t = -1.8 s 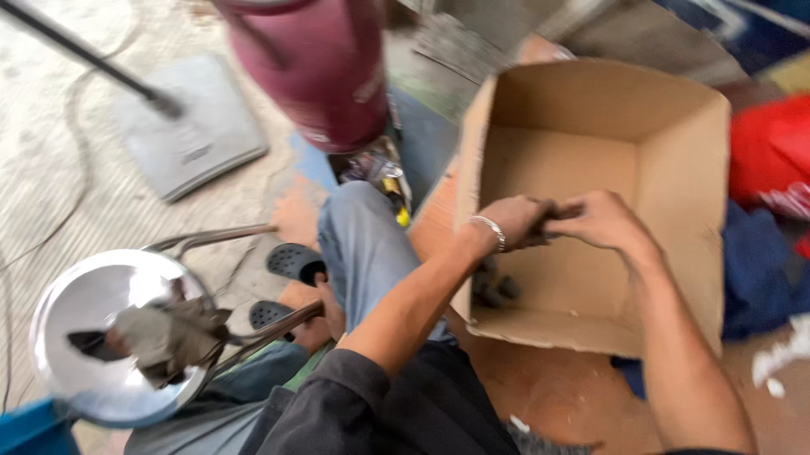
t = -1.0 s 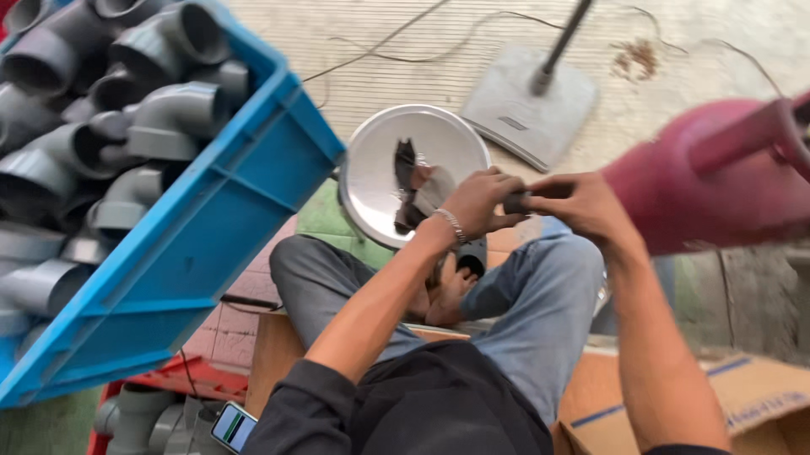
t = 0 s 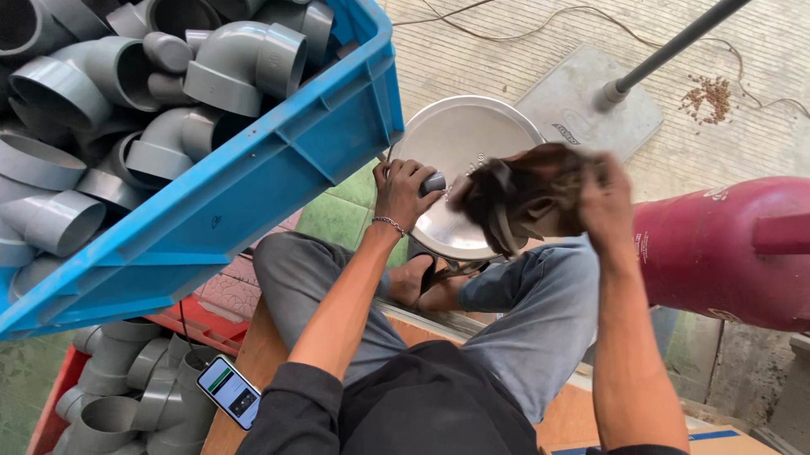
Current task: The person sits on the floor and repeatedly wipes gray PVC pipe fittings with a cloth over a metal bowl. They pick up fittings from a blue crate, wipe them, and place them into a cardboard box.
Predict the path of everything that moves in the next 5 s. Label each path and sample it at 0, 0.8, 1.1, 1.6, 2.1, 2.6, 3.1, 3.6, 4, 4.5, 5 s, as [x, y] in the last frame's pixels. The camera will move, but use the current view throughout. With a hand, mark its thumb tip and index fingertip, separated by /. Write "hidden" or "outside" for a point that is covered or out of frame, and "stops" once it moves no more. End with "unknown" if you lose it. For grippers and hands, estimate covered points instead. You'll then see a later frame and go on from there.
brown and black cloth rag: [525, 196] [493, 200] [498, 196] [495, 189] [503, 206] [497, 209] [500, 205] [502, 200] [498, 208] stops
left hand: [440, 197]/[434, 173] [437, 191]/[429, 179] [437, 194]/[425, 184] [433, 199]/[427, 182] [434, 195]/[432, 184] [424, 199]/[426, 188] [431, 202]/[428, 189] [441, 201]/[433, 188] [430, 201]/[435, 185] [426, 201]/[435, 186] [433, 201]/[433, 189]
right hand: [583, 165]/[575, 165] [431, 205]/[428, 191] [431, 155]/[436, 149] [434, 160]/[434, 154] [441, 170]/[439, 165] [440, 194]/[441, 178] [443, 181]/[440, 170] [449, 160]/[446, 168] [444, 179]/[445, 171] [442, 179]/[444, 170] [445, 190]/[447, 176]

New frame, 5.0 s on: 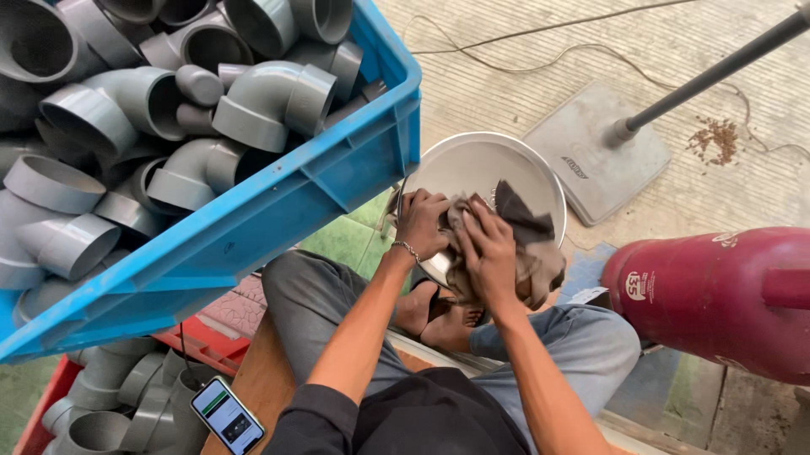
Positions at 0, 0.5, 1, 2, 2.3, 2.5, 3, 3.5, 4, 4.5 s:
left hand: [445, 233]/[445, 222] [445, 232]/[450, 220] [451, 237]/[451, 222] [458, 239]/[453, 224] [449, 235]/[455, 221] [459, 240]/[454, 220] [463, 235]/[457, 221] [462, 236]/[457, 224] [461, 234]/[459, 223] [464, 236]/[464, 213]
right hand: [459, 226]/[462, 213] [462, 235]/[461, 222] [469, 214]/[469, 205] [467, 208]/[470, 203] [467, 215]/[471, 210] [467, 202]/[472, 202] [471, 201]/[478, 201] [471, 204]/[479, 203] [467, 231]/[479, 213] [475, 222]/[486, 212]

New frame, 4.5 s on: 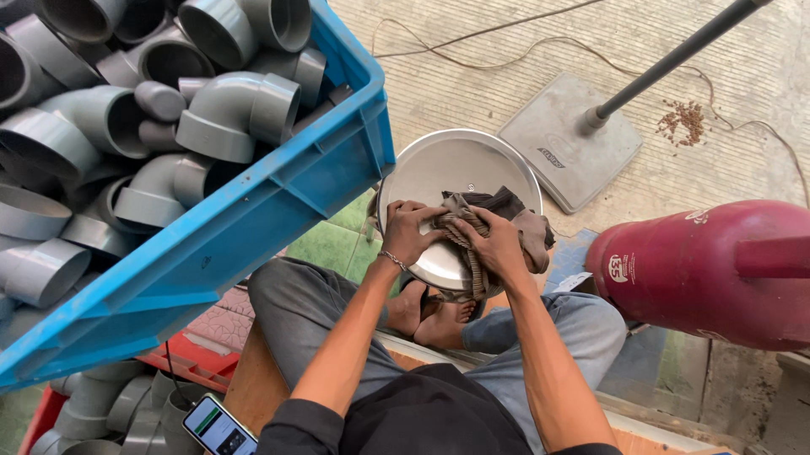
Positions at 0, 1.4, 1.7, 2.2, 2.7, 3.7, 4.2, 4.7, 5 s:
small gray PVC elbow fitting: hidden [438, 233] [450, 228] [453, 229] [453, 228] [445, 230] [450, 214] [449, 200] [444, 198]
brown and black cloth rag: [494, 236] [494, 240] [497, 241] [495, 243] [490, 242] [490, 245] [480, 247] [481, 242] [476, 238]
left hand: [446, 234]/[445, 211] [449, 238]/[447, 225] [449, 241]/[448, 223] [452, 241]/[452, 223] [450, 241]/[450, 224] [455, 241]/[448, 223] [463, 210]/[455, 212] [437, 192]/[445, 212] [432, 189]/[441, 220]
right hand: [455, 220]/[465, 209] [441, 227]/[455, 214] [458, 214]/[466, 218] [452, 208]/[465, 209] [453, 206]/[465, 212] [449, 217]/[462, 217] [475, 189]/[469, 209] [476, 190]/[461, 178] [494, 182]/[505, 184]

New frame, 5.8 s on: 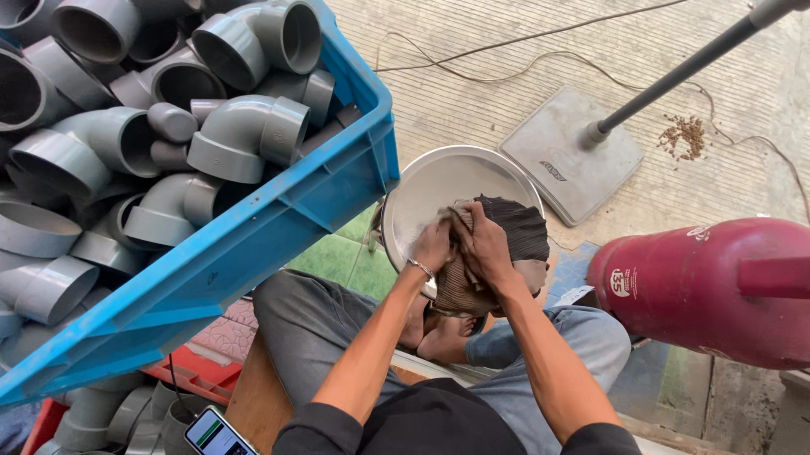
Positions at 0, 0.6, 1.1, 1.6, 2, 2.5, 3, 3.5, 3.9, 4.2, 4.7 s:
brown and black cloth rag: [491, 253] [484, 259] [483, 260] [481, 255] [479, 260] [471, 266] [472, 272] [465, 262] [472, 256] [467, 262] [464, 270]
left hand: [452, 213]/[456, 228] [446, 206]/[450, 235] [448, 211]/[447, 231] [461, 211]/[457, 226] [456, 204]/[458, 226] [457, 210]/[456, 232] [459, 212]/[453, 221] [462, 205]/[448, 201] [453, 232]/[447, 210] [456, 229]/[447, 219] [453, 236]/[456, 215]
right hand: [452, 218]/[463, 211] [467, 215]/[478, 189] [451, 213]/[449, 206] [477, 206]/[476, 208] [466, 213]/[472, 212] [466, 216]/[473, 221] [475, 205]/[473, 214] [470, 210]/[472, 212] [483, 205]/[487, 194] [454, 224]/[460, 206] [467, 226]/[461, 215]

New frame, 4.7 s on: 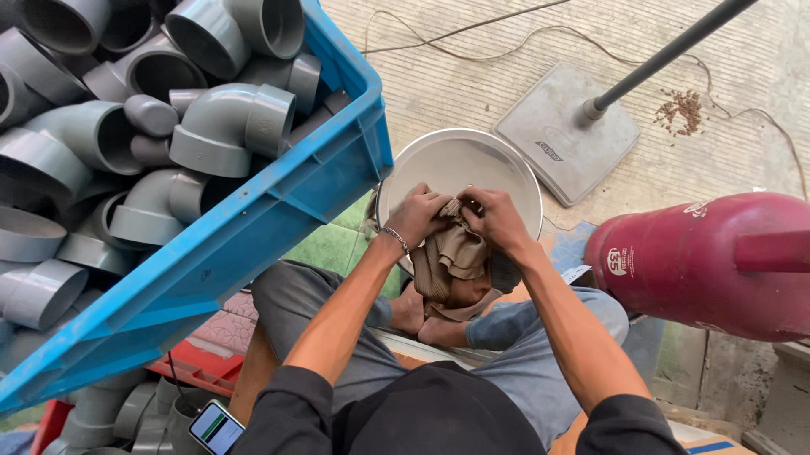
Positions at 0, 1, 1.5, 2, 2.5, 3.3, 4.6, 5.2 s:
small gray PVC elbow fitting: [437, 196] [440, 194] [456, 201] [457, 197] [458, 198] [459, 201] [327, 14] hidden
left hand: [448, 222]/[451, 201] [453, 188]/[449, 185] [455, 198]/[453, 186] [472, 204]/[465, 184] [471, 200]/[460, 183] [456, 191]/[455, 184] [293, 91]/[293, 74] [564, 210]/[552, 210]
right hand: [462, 211]/[456, 200] [458, 196]/[449, 189] [477, 182]/[464, 173] [490, 190]/[475, 165] [477, 205]/[460, 173] [476, 173]/[445, 185] [293, 92]/[305, 37] [569, 233]/[574, 210]

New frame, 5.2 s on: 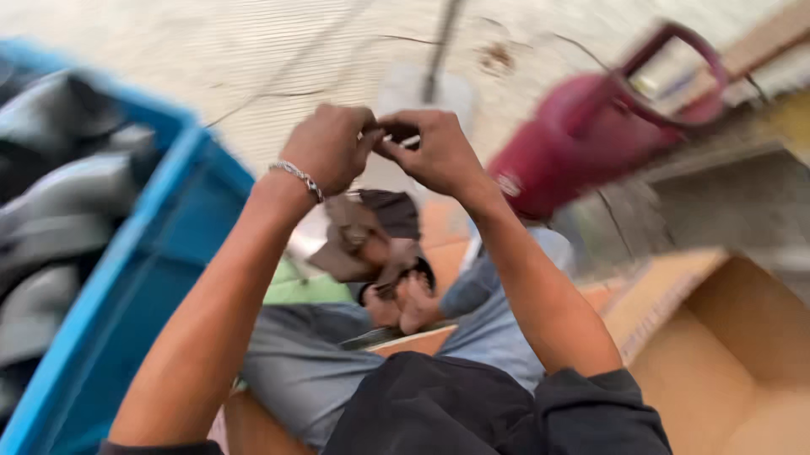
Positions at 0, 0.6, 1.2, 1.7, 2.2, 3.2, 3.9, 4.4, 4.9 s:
brown and black cloth rag: [364, 238] [364, 238] [364, 238] [364, 238] [364, 238] [382, 192] [351, 187] [347, 188] [342, 184]
small gray PVC elbow fitting: hidden [670, 407] [629, 418] [727, 387] [643, 222] [313, 200] [316, 236] [314, 240] [307, 239]
left hand: [372, 133]/[369, 140] [676, 375]/[683, 377] [628, 415]/[624, 412] [703, 401]/[704, 377] [629, 238]/[624, 217] [334, 200]/[313, 194] [337, 245]/[319, 229] [331, 243]/[317, 234] [325, 236]/[314, 234]
right hand: [378, 143]/[372, 125] [718, 386]/[716, 368] [636, 429]/[630, 395] [713, 385]/[708, 380] [634, 229]/[633, 216] [416, 133]/[418, 140] [325, 217]/[327, 221] [315, 219]/[310, 215] [310, 233]/[303, 212]

